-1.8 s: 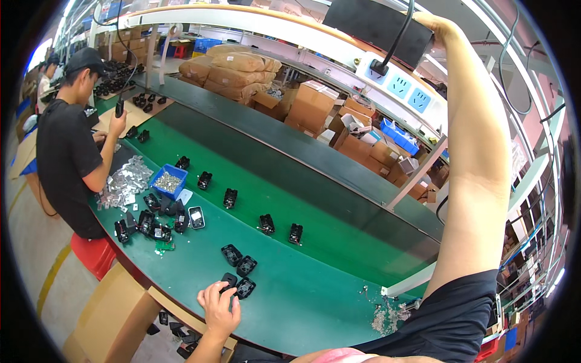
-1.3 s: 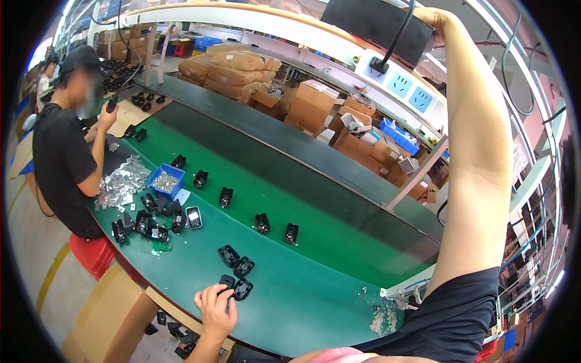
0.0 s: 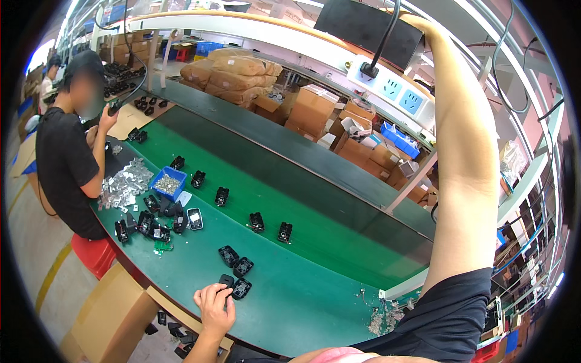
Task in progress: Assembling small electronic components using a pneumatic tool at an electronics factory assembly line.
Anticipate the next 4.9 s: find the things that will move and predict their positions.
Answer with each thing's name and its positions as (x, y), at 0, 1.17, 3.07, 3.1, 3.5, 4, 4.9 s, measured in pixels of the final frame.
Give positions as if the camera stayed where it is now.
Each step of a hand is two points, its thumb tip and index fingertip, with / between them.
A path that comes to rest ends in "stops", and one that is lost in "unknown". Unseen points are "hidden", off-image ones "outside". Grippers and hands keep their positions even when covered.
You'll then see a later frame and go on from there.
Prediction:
bunch of small wired switches: hidden (418, 14) (291, 293) (296, 293) (306, 295) stops
right hand: (380, 29)/(375, 27) outside (295, 300)/(298, 273) (303, 301)/(305, 276) (404, 250)/(409, 243) (401, 80)/(400, 72) (312, 321)/(316, 311)

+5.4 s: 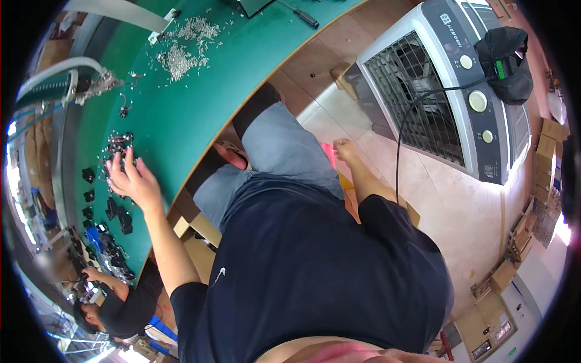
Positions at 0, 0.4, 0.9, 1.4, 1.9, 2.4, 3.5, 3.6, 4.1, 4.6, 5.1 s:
black plastic housing: (111, 212) (111, 212) (111, 212) (111, 212) (111, 212) (111, 212) (111, 212) (111, 212) (111, 212) (111, 212) (116, 228)
small black wired switch: hidden hidden hidden hidden hidden (303, 134) (179, 181) (178, 176) (209, 114) (208, 111) (197, 120)
left hand: (145, 154)/(134, 143) (288, 95)/(306, 76) (293, 93)/(303, 87) (314, 89)/(327, 82) (307, 98)/(312, 91) (279, 152)/(276, 128) (161, 171)/(185, 162) (158, 165)/(182, 158) (149, 98)/(151, 96) (114, 208)/(98, 193) (123, 220)/(111, 218)
right hand: (335, 140)/(335, 142) (319, 122)/(320, 120) (291, 85)/(293, 84) (234, 71)/(235, 71) (301, 87)/(301, 89) (297, 130)/(301, 131) (184, 177)/(171, 180) (185, 171)/(173, 174) (208, 111)/(205, 109) (209, 106)/(205, 104) (207, 121)/(194, 116)

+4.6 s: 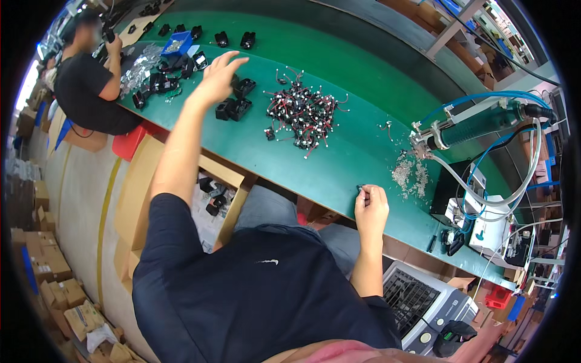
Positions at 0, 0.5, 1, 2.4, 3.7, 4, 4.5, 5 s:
black plastic housing: (233, 83) (208, 87) (301, 177) (341, 177) (348, 178) stops
green pneumatic screwdriver: (481, 123) (481, 123) (481, 123) (481, 123) (436, 168) (439, 161) (435, 160) (429, 157)
small black wired switch: (360, 190) (358, 187) (360, 188) (338, 179) hidden hidden hidden hidden
left hand: (227, 80)/(248, 59) (219, 97)/(216, 77) (304, 191)/(315, 161) (335, 190)/(348, 160) (344, 199)/(349, 175) (346, 197)/(347, 177) (346, 202)/(352, 167) (345, 202)/(352, 164)
right hand: (364, 190)/(366, 187) (359, 197)/(361, 185) (364, 190)/(365, 188) (348, 187)/(351, 179) (455, 204)/(416, 145) (468, 201)/(423, 134) (460, 196)/(410, 129) (452, 193)/(403, 134)

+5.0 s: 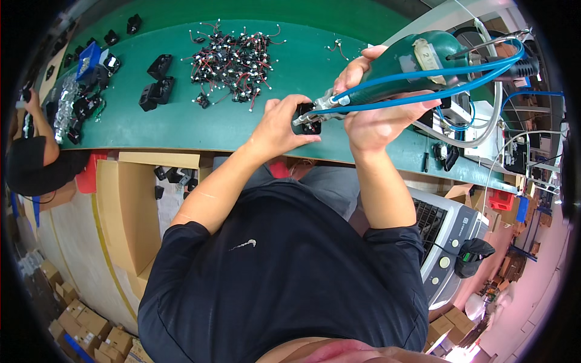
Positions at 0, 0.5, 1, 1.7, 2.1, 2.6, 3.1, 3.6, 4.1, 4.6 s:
black plastic housing: (308, 119) (306, 96) (211, 11) stops
black plastic housing: (163, 90) (163, 90) (163, 90) (163, 90) (164, 93) (162, 130) (182, 143) (265, 131) (271, 129) (300, 128)
green pneumatic screwdriver: (404, 71) (530, 74) (424, 7) stops
small black wired switch: hidden hidden hidden hidden (217, 97) (214, 101) (241, 99) (328, 127) (329, 131) (328, 133)
left hand: (314, 142)/(308, 98) (309, 112)/(309, 68) (229, 11)/outside (172, 108)/(165, 83) (178, 103)/(164, 95) (170, 133)/(168, 129) (166, 143)/(186, 121) (246, 122)/(268, 110) (263, 134)/(276, 112) (290, 138)/(313, 109)

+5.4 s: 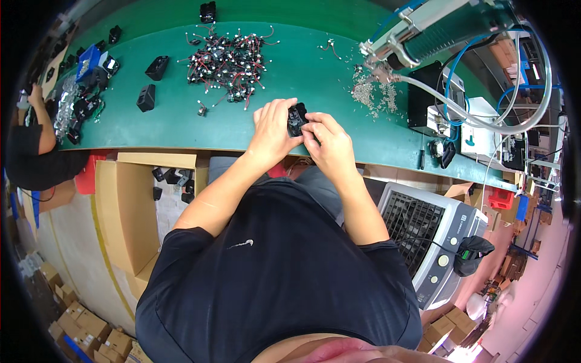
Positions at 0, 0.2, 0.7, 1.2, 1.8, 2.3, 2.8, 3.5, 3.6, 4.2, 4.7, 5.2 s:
black plastic housing: (297, 120) (299, 120) (302, 119) (303, 115) (303, 118) (301, 116) (301, 115) (301, 119) (300, 119) (296, 74) (213, 6) (213, 6)
green pneumatic screwdriver: (440, 34) (440, 34) (440, 34) (440, 34) (424, 62) (398, 84) (396, 79) (389, 71) (388, 71) (482, 64) (442, 75) (448, 41)
left hand: (300, 136)/(294, 101) (300, 134)/(299, 99) (302, 135)/(307, 98) (307, 135)/(306, 99) (308, 138)/(299, 121) (309, 137)/(299, 121) (308, 137)/(304, 114) (307, 140)/(302, 98) (307, 139)/(302, 97) (303, 90)/(302, 48) (221, 11)/outside (171, 68)/(156, 56)
right hand: (307, 134)/(308, 128) (306, 133)/(307, 129) (305, 129)/(306, 123) (447, 39)/(470, 35) (485, 88)/(411, 26) (445, 122)/(377, 49) (440, 116)/(364, 51) (431, 110)/(350, 46) (425, 109)/(346, 45) (500, 51)/(475, 21) (438, 82)/(448, 69) (227, 121)/(224, 107)

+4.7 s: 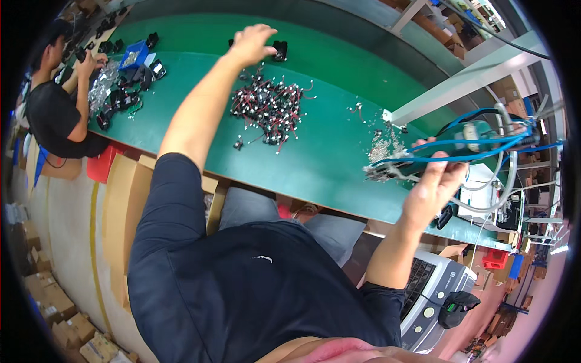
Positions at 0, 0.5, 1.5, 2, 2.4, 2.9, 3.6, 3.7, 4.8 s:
black plastic housing: (206, 89) (203, 86) (192, 158) (282, 172) (311, 176) (318, 176) (326, 164) stops
green pneumatic screwdriver: (445, 150) (451, 131) (451, 131) (451, 131) (451, 131) (451, 131) (435, 149) (428, 147) (413, 151)
small black wired switch: (238, 144) (238, 144) (255, 164) (305, 173) (312, 181) (313, 177) hidden hidden hidden
left hand: (267, 52)/(270, 32) (212, 93)/(201, 77) (210, 156)/(204, 135) (293, 185)/(284, 147) (310, 185)/(313, 151) (309, 180)/(321, 153) (322, 181)/(321, 160) stops
right hand: (442, 154)/(452, 141) (258, 158)/(258, 145) (264, 170)/(265, 168) (308, 178)/(310, 175) (314, 186)/(317, 181) (318, 182)/(320, 175) (475, 159)/(429, 104) (467, 171)/(414, 104) (434, 174)/(387, 118)

